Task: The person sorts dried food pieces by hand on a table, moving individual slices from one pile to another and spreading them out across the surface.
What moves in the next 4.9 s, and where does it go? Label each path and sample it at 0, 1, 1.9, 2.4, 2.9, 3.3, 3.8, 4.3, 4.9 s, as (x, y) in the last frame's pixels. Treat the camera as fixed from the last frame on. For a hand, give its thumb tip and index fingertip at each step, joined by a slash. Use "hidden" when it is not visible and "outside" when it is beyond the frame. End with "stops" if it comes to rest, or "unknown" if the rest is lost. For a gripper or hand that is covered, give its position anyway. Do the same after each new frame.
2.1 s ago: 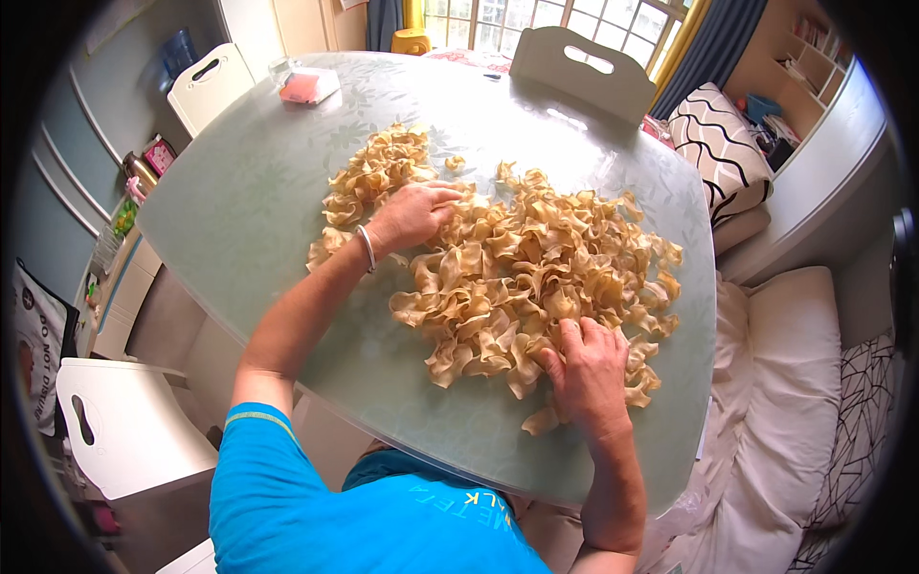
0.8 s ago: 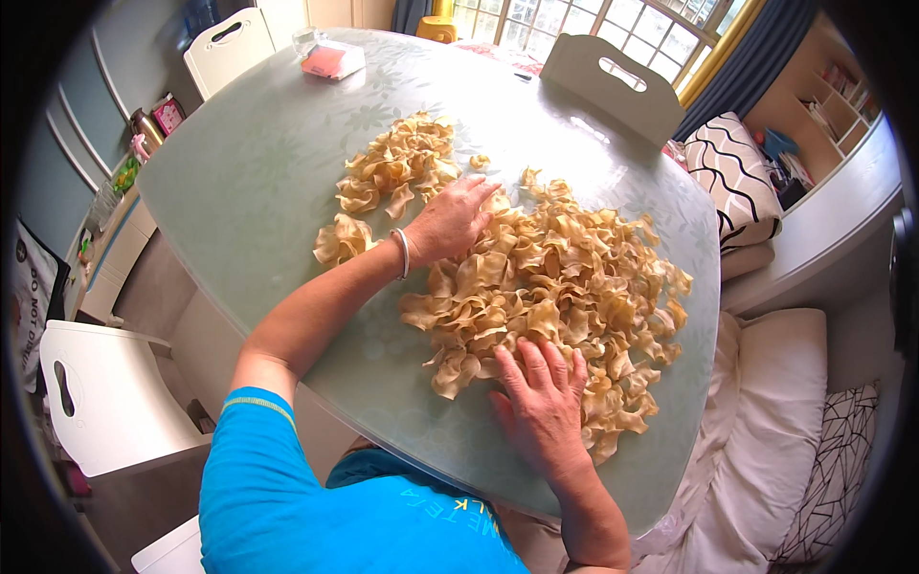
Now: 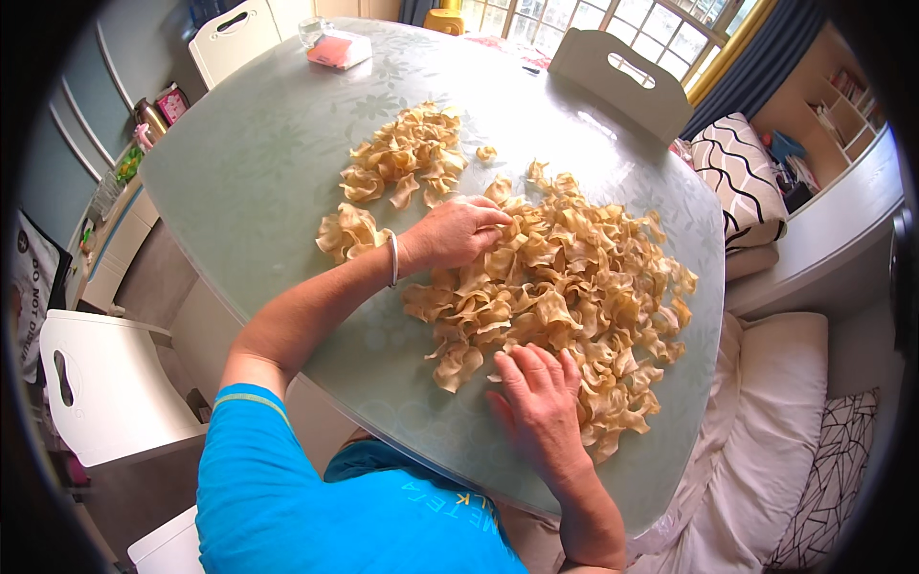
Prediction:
small clump of dried slices: (350, 232) (350, 232) (350, 232) (350, 232) (343, 236) (384, 251) (403, 260) hidden hidden
left hand: (499, 236)/(510, 222) (512, 193)/(514, 180) (460, 235)/(470, 207) (468, 249)/(488, 206) (406, 237)/(405, 200) (384, 271)/(410, 231) (400, 282)/(407, 242) (429, 356)/(442, 310) (415, 325)/(443, 289)
right hand: (495, 396)/(500, 358) (495, 396)/(502, 358) (523, 381)/(532, 342) (530, 378)/(544, 336) (519, 382)/(530, 343) (518, 384)/(529, 345) (516, 387)/(526, 346) (475, 409)/(478, 360) (520, 377)/(534, 360)

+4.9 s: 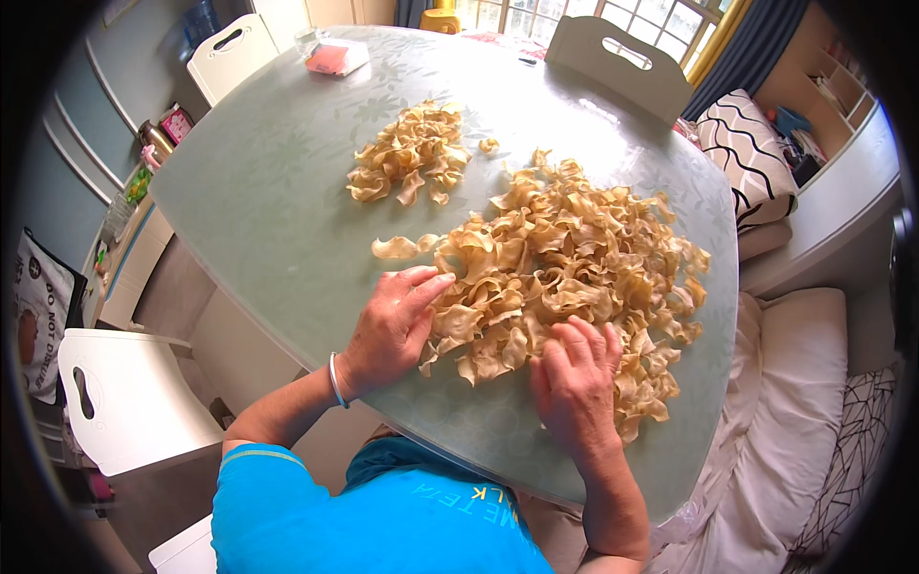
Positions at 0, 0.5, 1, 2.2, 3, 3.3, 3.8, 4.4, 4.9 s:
left hand: (427, 317)/(452, 280) (487, 381)/(518, 344) (439, 293)/(431, 244) (460, 178)/(454, 154) (444, 166)/(444, 144) (456, 182)/(472, 167) (457, 173)/(460, 155) (479, 191)/(488, 176) (473, 199)/(475, 185)
right hand: (535, 364)/(548, 345) (549, 362)/(566, 321) (509, 388)/(509, 343) (546, 367)/(565, 326) (547, 370)/(565, 329) (549, 366)/(565, 329) (540, 373)/(549, 337) (549, 370)/(558, 335) (565, 363)/(575, 334)

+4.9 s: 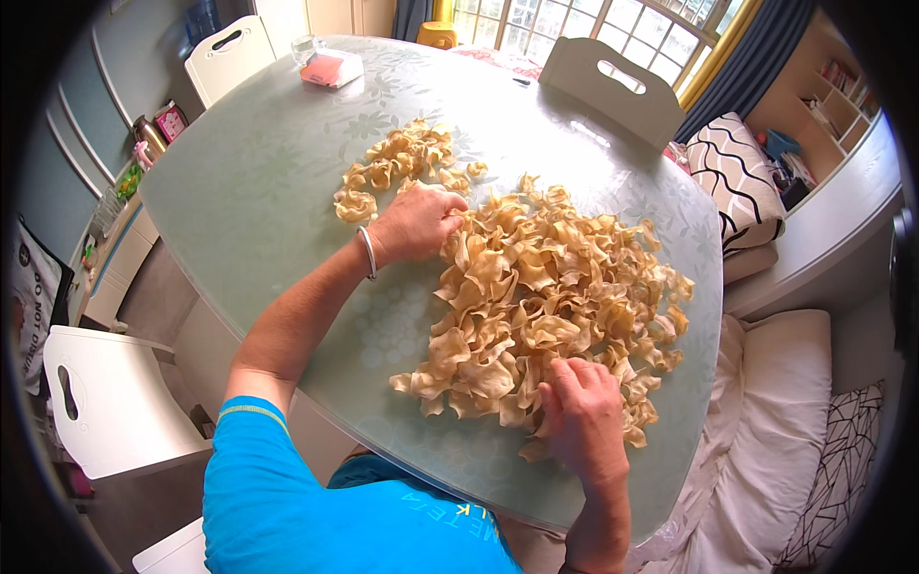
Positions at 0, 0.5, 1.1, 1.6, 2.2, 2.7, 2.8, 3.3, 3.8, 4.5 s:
left hand: (459, 223)/(462, 208) (462, 224)/(487, 202) (444, 216)/(459, 206) (462, 221)/(472, 206) (470, 220)/(483, 209) (508, 230)/(504, 224) (511, 245)/(506, 236) (522, 248)/(516, 235) stops
right hand: (545, 390)/(556, 363) (558, 379)/(575, 345) (537, 401)/(546, 366) (527, 407)/(539, 360) (504, 416)/(510, 368) (527, 394)/(527, 359) (529, 394)/(529, 358) (520, 379)/(519, 342) (513, 374)/(510, 340) (515, 372)/(511, 338)

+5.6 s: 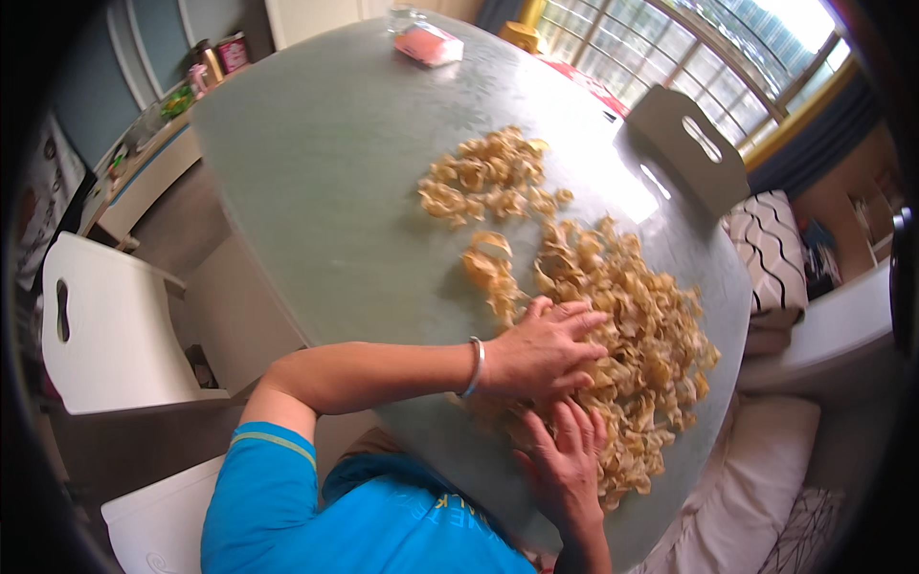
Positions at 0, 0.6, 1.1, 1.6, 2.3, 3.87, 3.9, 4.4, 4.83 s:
small pile of dried slices: (485, 177) (485, 177) (485, 177) (485, 177) (485, 177) (496, 166) stops
left hand: (580, 379)/(601, 351) (536, 280)/(531, 250) (543, 274)/(558, 264) (471, 210)/(471, 176) (492, 213)/(496, 194) (529, 202)/(525, 185) (532, 206)/(527, 190) (542, 204)/(539, 181) (556, 232)/(559, 220)
right hand: (520, 453)/(531, 417) (553, 436)/(571, 419) (553, 432)/(571, 415) (550, 436)/(568, 414) (549, 439)/(568, 414) (525, 437)/(540, 403) stops

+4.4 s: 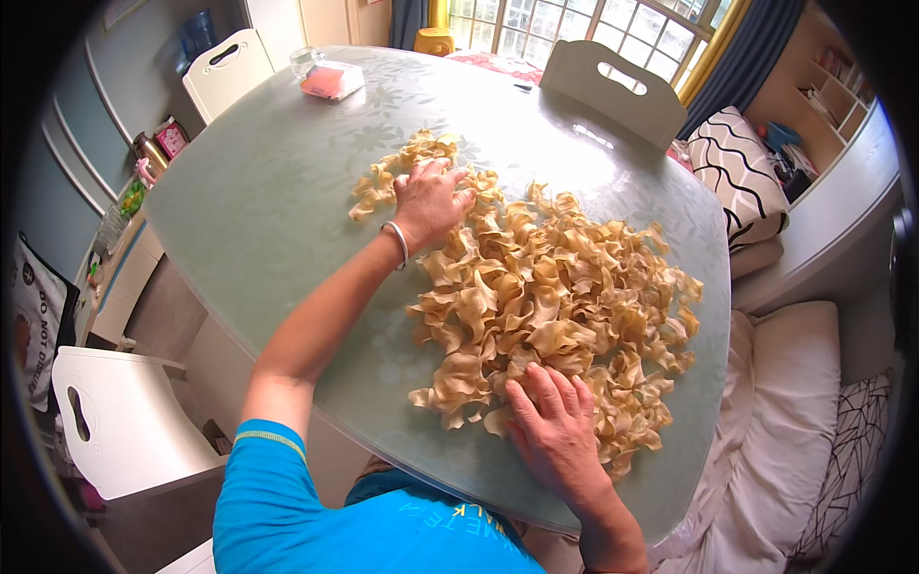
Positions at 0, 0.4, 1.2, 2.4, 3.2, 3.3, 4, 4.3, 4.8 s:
small pile of dried slices: (416, 172) (414, 170) (414, 170) (413, 170) (379, 187) (379, 187) (379, 187) (379, 187) (380, 176)
left hand: (469, 194)/(462, 174) (490, 217)/(493, 204) (526, 302)/(538, 264) (447, 162)/(438, 139) (509, 229)/(520, 215) (512, 240)/(525, 226) (520, 210)/(516, 184) (539, 238)/(544, 215) (407, 177)/(399, 156)

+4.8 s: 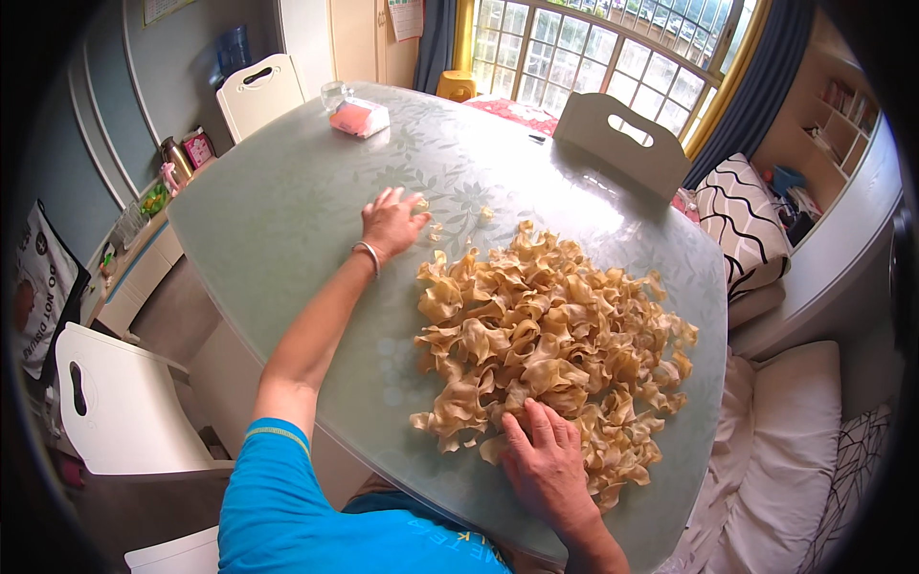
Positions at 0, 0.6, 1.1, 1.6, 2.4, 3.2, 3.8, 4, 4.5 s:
large heap of dried slices: (551, 347) (551, 347) (551, 347) (551, 347) (551, 347) (580, 358) (547, 352) (545, 353) (546, 345)
small pile of dried slices: (402, 215) (417, 209) (438, 256) hidden hidden hidden hidden hidden hidden
left hand: (426, 219)/(420, 199) (424, 218)/(428, 208) (444, 244)/(459, 231) (488, 230)/(488, 206) (446, 272)/(438, 250) (497, 329)/(498, 288) (535, 400)/(556, 370) (514, 375)/(539, 344) (497, 316)/(508, 295)

